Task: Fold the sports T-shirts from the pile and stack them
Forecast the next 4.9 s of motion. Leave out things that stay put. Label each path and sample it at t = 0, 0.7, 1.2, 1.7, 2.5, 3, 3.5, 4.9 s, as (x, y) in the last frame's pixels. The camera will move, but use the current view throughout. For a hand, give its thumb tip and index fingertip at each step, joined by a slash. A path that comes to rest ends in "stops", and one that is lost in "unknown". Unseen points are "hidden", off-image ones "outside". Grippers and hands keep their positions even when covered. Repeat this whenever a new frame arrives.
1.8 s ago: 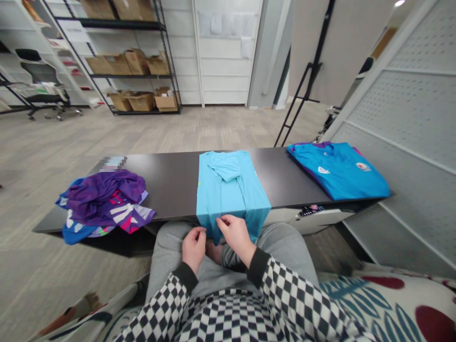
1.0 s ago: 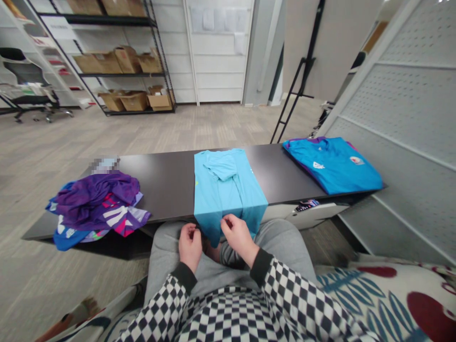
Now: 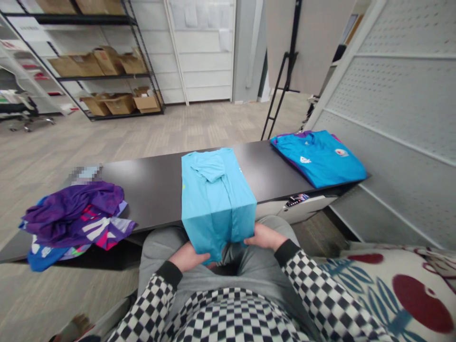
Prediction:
light blue sports T-shirt: (217, 199) (221, 221) (223, 222) (220, 210) (215, 194) (215, 185) stops
left hand: (209, 255)/(211, 244) (201, 276)/(206, 272) (198, 289)/(201, 276) (181, 267)/(196, 259) (185, 212)/(187, 212) (190, 178)/(201, 179) (193, 183)/(198, 179) (188, 160)/(186, 155)
right hand: (244, 242)/(243, 234) (256, 278)/(252, 270) (264, 277)/(256, 270) (274, 256)/(257, 251) (258, 198)/(244, 200) (237, 172)/(229, 176) (237, 180)/(234, 179) (230, 153)/(231, 149)

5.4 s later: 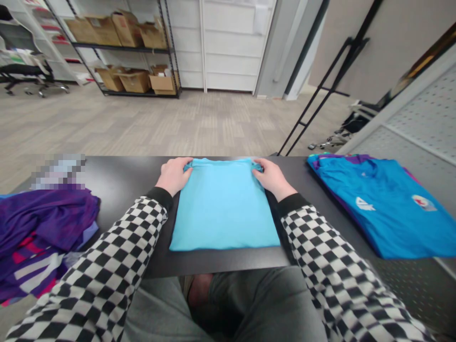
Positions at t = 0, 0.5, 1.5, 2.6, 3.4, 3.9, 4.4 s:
light blue sports T-shirt: (223, 205) (224, 204) (228, 284) (221, 225) (230, 200) (247, 203) (271, 207)
left hand: (191, 169)/(193, 160) (203, 261)/(212, 232) outside/(159, 333) (198, 170)/(189, 174) (158, 170)/(162, 163) (159, 179)/(161, 172) (235, 223)/(237, 209)
right hand: (254, 170)/(253, 161) (247, 249)/(242, 218) outside/(297, 336) (258, 178)/(261, 179) (234, 177)/(237, 165) unknown

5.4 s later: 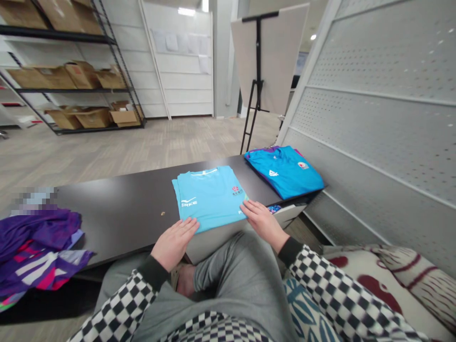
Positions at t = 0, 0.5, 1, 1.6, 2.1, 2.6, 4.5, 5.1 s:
light blue sports T-shirt: (210, 197) (225, 220) (292, 238) (316, 103) (285, 164) (285, 164) (283, 170) (283, 170)
purple T-shirt with pink patterned sleeve: (39, 250) hidden hidden hidden hidden hidden hidden (9, 172)
left hand: (185, 233)/(199, 225) (182, 257)/(192, 252) (214, 208)/(221, 207) (278, 117)/(276, 120) (285, 195)/(283, 199) (283, 193)/(277, 202) unknown
right hand: (248, 215)/(239, 207) (281, 233)/(268, 227) (331, 209)/(315, 209) (347, 100)/(340, 105) (327, 181)/(320, 181) (312, 167)/(310, 166) (224, 196)/(219, 194) (225, 197)/(220, 196)

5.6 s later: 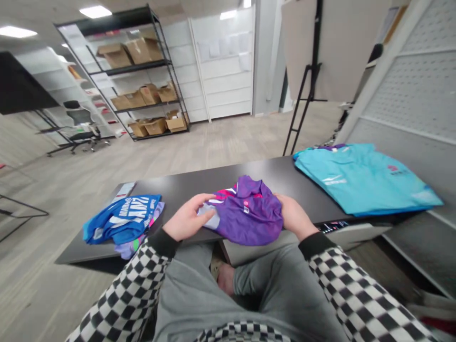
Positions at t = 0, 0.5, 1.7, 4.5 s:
purple T-shirt with pink patterned sleeve: (246, 211) (239, 209) (263, 319) (217, 272)
left hand: (215, 211)/(217, 195) (225, 213)/(228, 212) (212, 282)/(213, 283) (177, 256)/(179, 250)
right hand: (270, 205)/(264, 202) (271, 203)/(267, 193) outside (291, 253)/(297, 251)

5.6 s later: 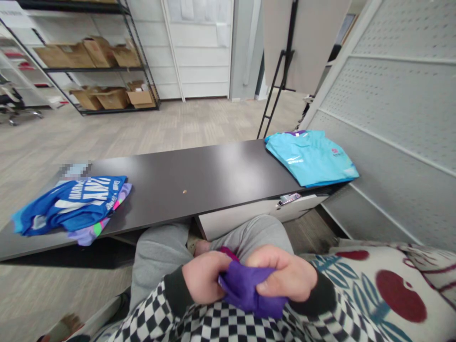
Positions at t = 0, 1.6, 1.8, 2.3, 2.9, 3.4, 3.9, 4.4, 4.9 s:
purple T-shirt with pink patterned sleeve: (246, 285) (212, 246) (215, 243) (208, 238) (209, 194) (212, 192) (213, 189) (215, 189) (214, 185)
left hand: (229, 287)/(241, 281) (179, 261)/(169, 266) (174, 249)/(167, 260) (151, 222)/(155, 222) (175, 159)/(168, 149) (180, 174)/(178, 166) (156, 181)/(162, 175) (165, 180)/(163, 176) (121, 174)/(124, 172)
right hand: (257, 292)/(258, 297) (260, 212)/(252, 214) (262, 212)/(255, 212) unknown

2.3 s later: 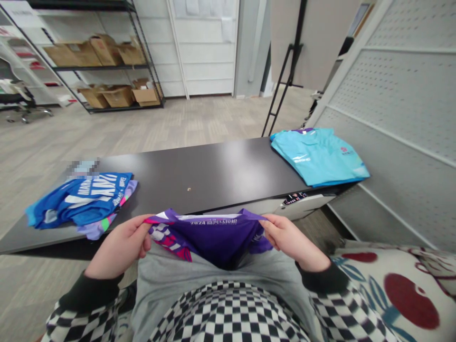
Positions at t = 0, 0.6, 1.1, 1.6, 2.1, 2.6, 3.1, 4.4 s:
purple T-shirt with pink patterned sleeve: (212, 236) (214, 192) (216, 190) (217, 186) (220, 187) (219, 183) (220, 184) (210, 190)
left hand: (157, 219)/(160, 219) (180, 157)/(173, 146) (185, 172)/(183, 164) (161, 178)/(167, 172) (170, 177)/(168, 173) (128, 171)/(130, 169) (186, 163)/(187, 159) (169, 169)/(172, 171)

